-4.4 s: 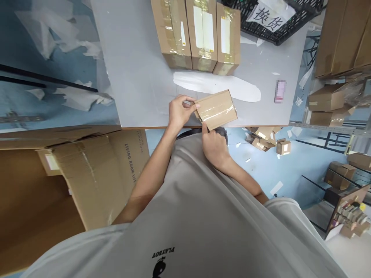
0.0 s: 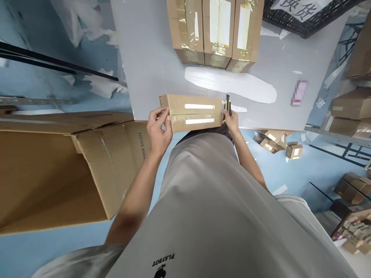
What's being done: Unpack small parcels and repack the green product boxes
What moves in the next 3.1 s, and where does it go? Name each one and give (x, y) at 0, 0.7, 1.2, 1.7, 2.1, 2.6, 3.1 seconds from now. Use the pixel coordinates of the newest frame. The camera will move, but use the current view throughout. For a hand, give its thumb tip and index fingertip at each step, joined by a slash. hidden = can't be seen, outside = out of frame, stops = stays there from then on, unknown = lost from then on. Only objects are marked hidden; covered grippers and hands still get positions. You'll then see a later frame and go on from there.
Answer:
small brown cardboard parcel: (193, 113) (221, 103) stops
yellow and black utility knife: (228, 106) (244, 105) (212, 104) (211, 104) (211, 104) (210, 104) (237, 108)
left hand: (170, 117)/(172, 106) (205, 107)/(201, 92) (206, 109)/(205, 95) stops
right hand: (225, 107)/(222, 112) (242, 110)/(242, 102) (213, 108)/(212, 100) (211, 108)/(211, 102) (214, 107)/(211, 101) (216, 108)/(212, 103) (244, 110)/(239, 109)

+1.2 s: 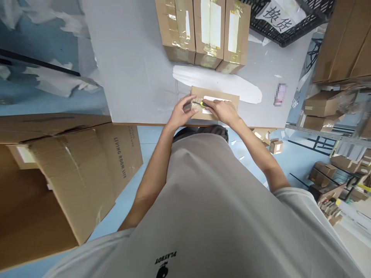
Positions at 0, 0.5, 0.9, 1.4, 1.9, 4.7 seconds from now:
yellow and black utility knife: (205, 104) (204, 105) (204, 105) (203, 105) (230, 109) (239, 99)
left hand: (199, 110)/(196, 96) (199, 110)/(196, 97) (198, 110)/(196, 97) (198, 111)/(196, 98) (197, 111)/(195, 98) (192, 96)/(193, 93)
right hand: (207, 108)/(204, 101) (205, 108)/(204, 103) (208, 108)/(204, 102) (210, 109)/(204, 104) (236, 110)/(231, 109) (236, 99)/(235, 98)

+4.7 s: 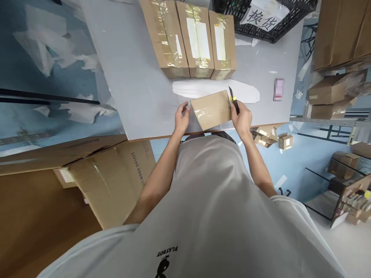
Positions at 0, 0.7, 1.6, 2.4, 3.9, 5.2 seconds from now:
yellow and black utility knife: (234, 101) (203, 120) (197, 121) (197, 125) (234, 113) (233, 112)
left hand: (191, 106)/(192, 102) (195, 105)/(191, 101) (194, 105)/(193, 101) (193, 104)/(191, 102) (230, 114)/(228, 107) (226, 123)/(225, 109)
right hand: (231, 102)/(230, 101) (204, 123)/(204, 116) (201, 127)/(203, 126) (203, 133)/(201, 130) (232, 116)/(229, 111) (231, 116)/(230, 111)

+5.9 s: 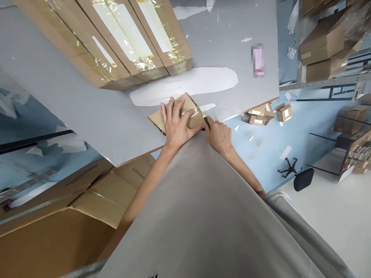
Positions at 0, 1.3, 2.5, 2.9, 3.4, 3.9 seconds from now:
small brown cardboard parcel: (176, 116) (172, 120) (181, 108) (180, 108) (181, 107) (185, 109)
yellow and black utility knife: (206, 121) (232, 82) (233, 89) stops
left hand: (203, 125)/(196, 111) (150, 123)/(134, 122) (157, 109)/(161, 111) (158, 119)/(163, 119) (184, 137)/(170, 118) (182, 134)/(172, 119)
right hand: (207, 126)/(207, 121) (231, 90)/(234, 80) (207, 93)/(205, 98) (197, 81)/(195, 73) (185, 94)/(187, 70) (205, 92)/(205, 75)

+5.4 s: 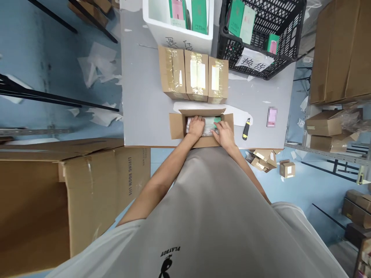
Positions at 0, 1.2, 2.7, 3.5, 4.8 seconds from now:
green product box with pink picture: (213, 122) (213, 122) (204, 124) (201, 117) (195, 122)
white packing paper: (206, 126) (160, 121) (166, 128) stops
left hand: (203, 125)/(206, 124) (158, 128)/(159, 125) (196, 130)/(197, 119) (197, 134)/(190, 120) (177, 146)/(182, 131)
right hand: (211, 129)/(211, 123) (158, 130)/(154, 124) (211, 131)/(213, 123) (212, 124)/(220, 109) (173, 117)/(191, 91)

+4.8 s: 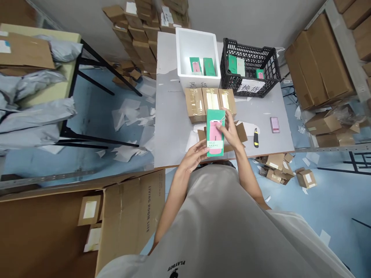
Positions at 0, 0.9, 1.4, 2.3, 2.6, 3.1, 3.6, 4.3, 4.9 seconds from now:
green product box with pink picture: (216, 133) (230, 131) (233, 123) (229, 117) (227, 119) (233, 120) (230, 119) (228, 121) (226, 120)
left hand: (209, 148)/(209, 139) (220, 145)/(217, 136) (224, 139)/(220, 133) (222, 132)/(222, 128) (227, 134)/(219, 130) (225, 133)/(220, 131) (222, 134)/(221, 128) (230, 136)/(216, 132) (227, 135)/(221, 132)
right hand: (210, 122)/(216, 105) (237, 130)/(231, 104) (242, 120)/(233, 98) (236, 116)/(228, 102) (234, 116)/(227, 103) (234, 118)/(229, 104) (237, 117)/(226, 106) (230, 119)/(231, 102) (235, 117)/(226, 106)

